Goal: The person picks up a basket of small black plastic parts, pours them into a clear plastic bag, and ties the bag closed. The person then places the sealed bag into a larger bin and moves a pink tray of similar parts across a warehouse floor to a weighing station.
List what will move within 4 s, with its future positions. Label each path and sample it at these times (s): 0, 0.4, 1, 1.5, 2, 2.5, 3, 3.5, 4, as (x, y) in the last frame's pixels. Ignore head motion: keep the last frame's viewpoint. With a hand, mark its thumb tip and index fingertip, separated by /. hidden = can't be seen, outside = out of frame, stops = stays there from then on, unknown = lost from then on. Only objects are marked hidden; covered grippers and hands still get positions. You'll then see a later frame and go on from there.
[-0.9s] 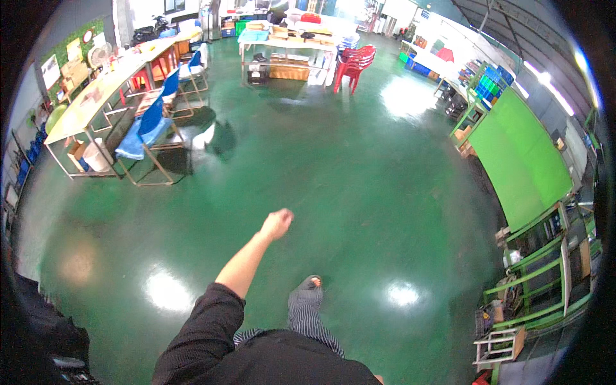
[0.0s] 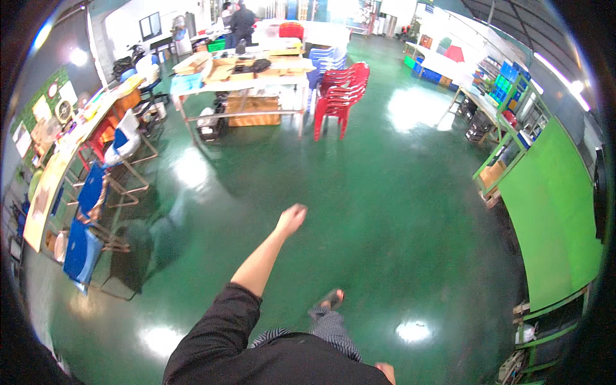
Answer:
left hand: (305, 212)/(304, 209) (267, 301)/(267, 300) (355, 152)/(355, 153) (406, 97)/(411, 90) (393, 78)/(395, 75) (347, 68)/(348, 68) (342, 54)/(342, 54) (312, 64)/(308, 65) (302, 50)/(299, 51)
right hand: (378, 358)/(377, 362) (394, 272)/(391, 274) (416, 288)/(417, 289) (412, 152)/(411, 153) (423, 198)/(424, 200) (365, 83)/(364, 85) (403, 152)/(404, 153) (319, 59)/(318, 60) (355, 96)/(356, 98)

